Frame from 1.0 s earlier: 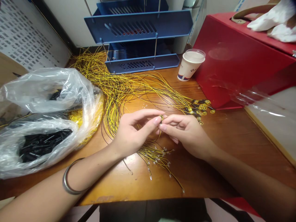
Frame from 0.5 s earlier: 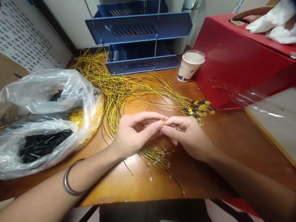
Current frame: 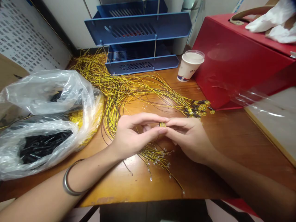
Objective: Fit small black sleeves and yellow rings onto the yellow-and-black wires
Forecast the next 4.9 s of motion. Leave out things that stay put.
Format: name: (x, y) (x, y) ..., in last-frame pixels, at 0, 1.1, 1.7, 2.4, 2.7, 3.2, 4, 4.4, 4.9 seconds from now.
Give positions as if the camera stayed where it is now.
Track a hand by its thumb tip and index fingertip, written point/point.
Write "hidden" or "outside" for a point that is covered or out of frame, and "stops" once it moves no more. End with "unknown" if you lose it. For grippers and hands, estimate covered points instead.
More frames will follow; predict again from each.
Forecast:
left hand: (164, 131)/(166, 122) (164, 129)/(166, 121) (167, 131)/(168, 116) (167, 134)/(170, 118) (163, 132)/(172, 121) (162, 129)/(170, 121) (160, 127)/(172, 121) (160, 127)/(172, 124) (161, 125)/(171, 120)
right hand: (156, 130)/(164, 138) (157, 132)/(160, 136) (164, 127)/(158, 125) (167, 125)/(161, 125) (165, 125)/(160, 122) (166, 129)/(160, 127) (163, 124)/(162, 135) (164, 123)/(159, 133) (166, 122)/(159, 133)

